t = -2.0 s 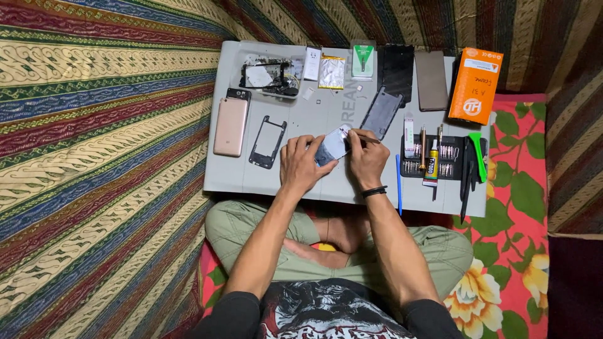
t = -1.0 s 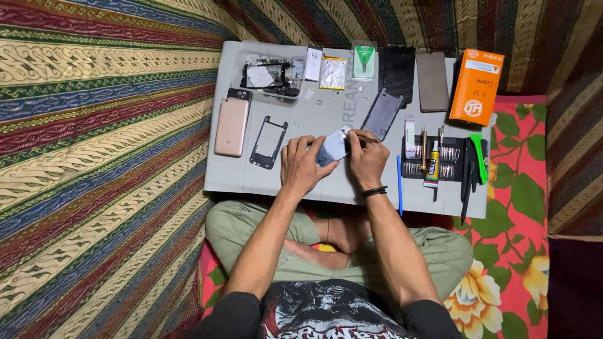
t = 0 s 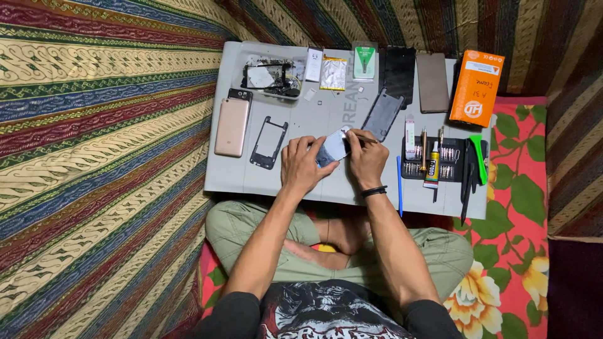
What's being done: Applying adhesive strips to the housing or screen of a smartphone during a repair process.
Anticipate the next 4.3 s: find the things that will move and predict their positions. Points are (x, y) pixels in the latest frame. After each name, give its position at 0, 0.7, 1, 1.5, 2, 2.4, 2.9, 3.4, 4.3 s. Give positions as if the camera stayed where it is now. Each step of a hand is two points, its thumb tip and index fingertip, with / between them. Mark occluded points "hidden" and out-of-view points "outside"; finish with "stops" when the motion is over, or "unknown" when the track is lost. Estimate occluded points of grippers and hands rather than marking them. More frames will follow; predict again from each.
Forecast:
dark metal tweezers: (363, 138) (364, 139) (369, 143) (358, 149) (373, 141) (374, 139) (377, 133) (370, 134) (365, 134)
left hand: (337, 163)/(323, 138) (337, 163)/(323, 138) (333, 156)/(322, 135) (334, 161)/(331, 160) (309, 121)/(303, 129) (279, 83)/(280, 67) (341, 171)/(323, 136) (338, 164)/(323, 137) (337, 166)/(322, 138)
right hand: (351, 133)/(349, 132) (351, 134)/(350, 132) (353, 142)/(353, 141) (346, 150)/(344, 153) (357, 142)/(355, 144) (359, 136)/(359, 135) (362, 130)/(362, 130) (356, 129)/(357, 132) (353, 130)/(351, 132)

